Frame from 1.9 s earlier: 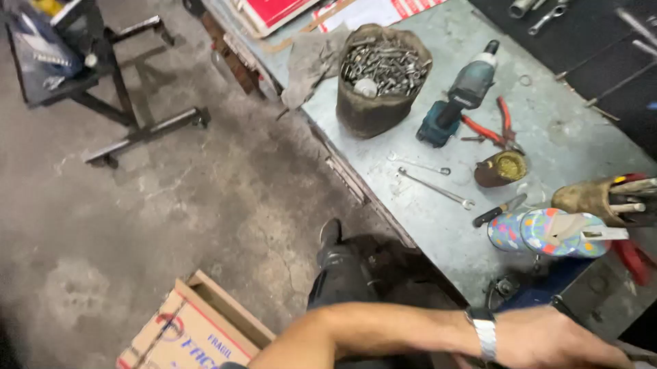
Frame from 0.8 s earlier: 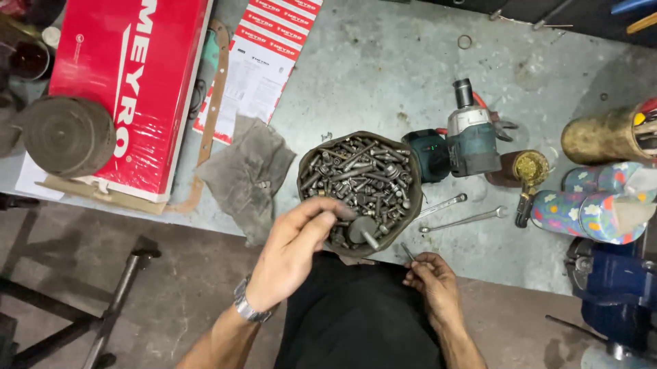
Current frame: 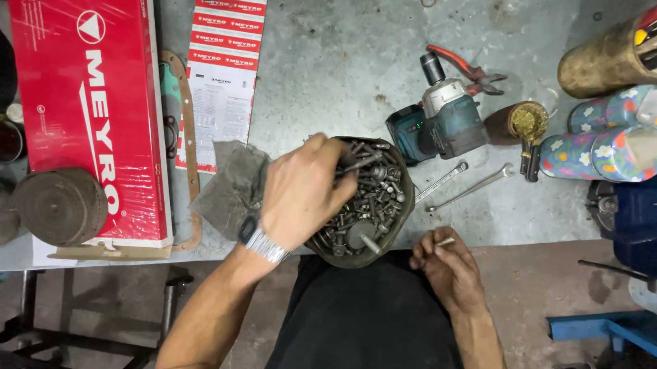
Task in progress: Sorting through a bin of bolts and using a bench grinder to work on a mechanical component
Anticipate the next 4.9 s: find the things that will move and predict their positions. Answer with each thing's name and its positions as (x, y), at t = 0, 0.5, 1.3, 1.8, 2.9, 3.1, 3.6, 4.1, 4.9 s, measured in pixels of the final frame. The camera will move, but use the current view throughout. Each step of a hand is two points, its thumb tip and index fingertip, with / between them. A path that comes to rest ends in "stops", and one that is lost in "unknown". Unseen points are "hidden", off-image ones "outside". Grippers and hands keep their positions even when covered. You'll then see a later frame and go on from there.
long steel bolt: (445, 242) (427, 311) (437, 323) (434, 329) (422, 321) (424, 319) (418, 317) (417, 317) (428, 342)
dark hex-head bolt: (358, 164) (388, 299) (397, 298) (397, 302) (384, 306) (384, 299) (379, 299) (381, 295) (405, 307)
left hand: (349, 170)/(342, 161) (377, 303)/(372, 294) (379, 302)/(372, 289) (386, 312)/(374, 293) (362, 304)/(368, 309) (372, 323)/(360, 285) (364, 305)/(365, 293) (367, 301)/(366, 293) (395, 308)/(390, 320)
right hand: (436, 249)/(437, 241) (403, 307)/(398, 292) (412, 310)/(408, 289) (411, 313)/(408, 296) (399, 309)/(393, 308) (400, 309)/(393, 305) (396, 307)/(393, 301) (394, 306)/(390, 298) (408, 316)/(413, 299)

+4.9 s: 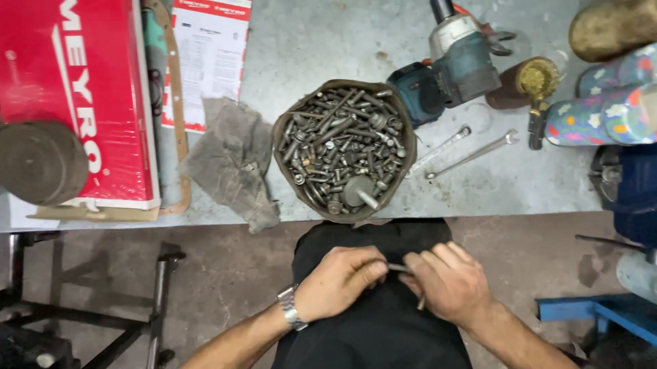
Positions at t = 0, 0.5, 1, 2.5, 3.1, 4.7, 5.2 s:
long steel bolt: (421, 302) (435, 300) hidden (497, 197) (531, 170) stops
dark hex-head bolt: (398, 268) (406, 270) hidden (507, 171) (507, 171) (507, 171) hidden
threaded steel stud with nut: hidden hidden hidden hidden (505, 186) hidden outside
left hand: (388, 265)/(382, 279) (395, 254)/(385, 280) (397, 257)/(408, 252) (470, 97)/(472, 66) (519, 199)/(498, 174) unknown
right hand: (402, 275)/(408, 260) (411, 278)/(413, 266) (419, 255)/(437, 288) (520, 193)/(524, 171) (548, 197)/(554, 182) outside unknown

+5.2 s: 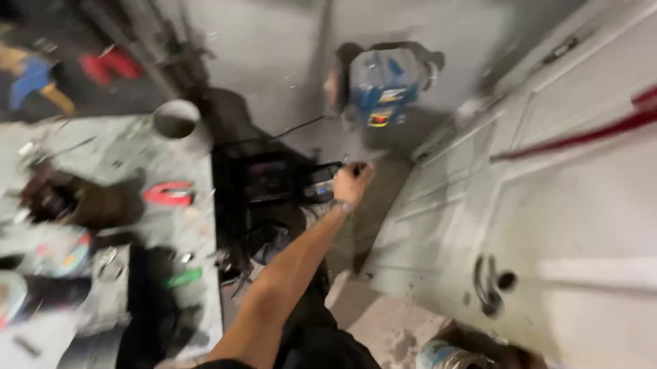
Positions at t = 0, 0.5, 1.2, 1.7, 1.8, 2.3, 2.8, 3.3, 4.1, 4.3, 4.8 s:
threaded steel stud with nut: (358, 170) (356, 151) (351, 122) (349, 116) (350, 115) (347, 118) (348, 115) stops
left hand: (372, 166)/(366, 168) (382, 119)/(374, 130) (349, 123)/(346, 124) (345, 113)/(343, 117) (347, 114)/(344, 117) (349, 115)/(346, 117) stops

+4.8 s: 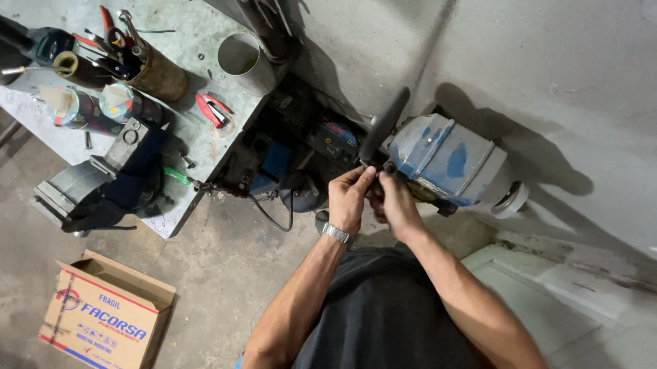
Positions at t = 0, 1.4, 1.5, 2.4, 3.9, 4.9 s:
threaded steel stud with nut: (373, 170) (365, 226) (344, 234) (124, 321) outside outside
left hand: (377, 169)/(379, 169) (365, 225)/(365, 223) (345, 234)/(345, 233) (118, 322)/(116, 317) outside outside
right hand: (377, 173)/(379, 195) (370, 225)/(370, 240) (385, 216)/(379, 240) (134, 295)/(141, 293) outside outside

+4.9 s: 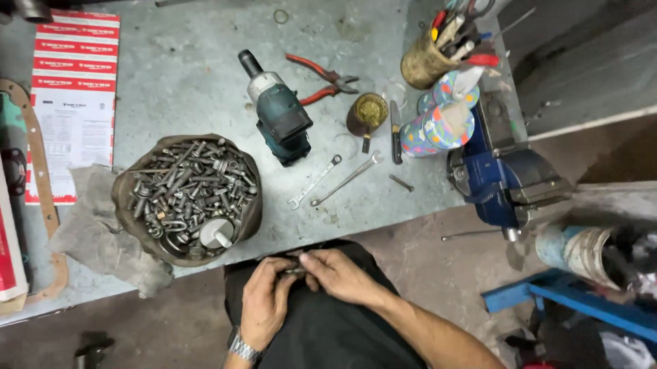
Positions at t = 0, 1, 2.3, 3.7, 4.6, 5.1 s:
threaded steel stud with nut: (295, 271) (299, 258) hidden (323, 264) (310, 268) (313, 272)
left hand: (289, 273)/(291, 268) (290, 261)/(296, 269) (291, 252)/(292, 279) (318, 270)/(312, 264) (308, 274)/(305, 262) (308, 276)/(307, 266)
right hand: (301, 255)/(310, 281) (307, 260)/(307, 257) (318, 257)/(323, 253) (331, 273)/(329, 261) (325, 275)/(325, 268) (326, 279)/(325, 270)

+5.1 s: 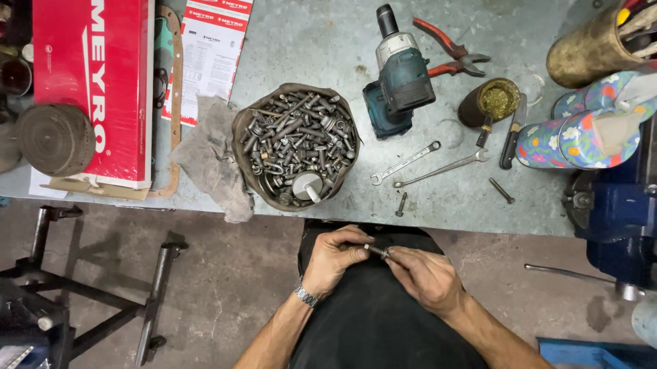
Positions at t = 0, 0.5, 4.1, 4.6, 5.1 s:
threaded steel stud with nut: (377, 250) (382, 251) hidden outside (270, 325)

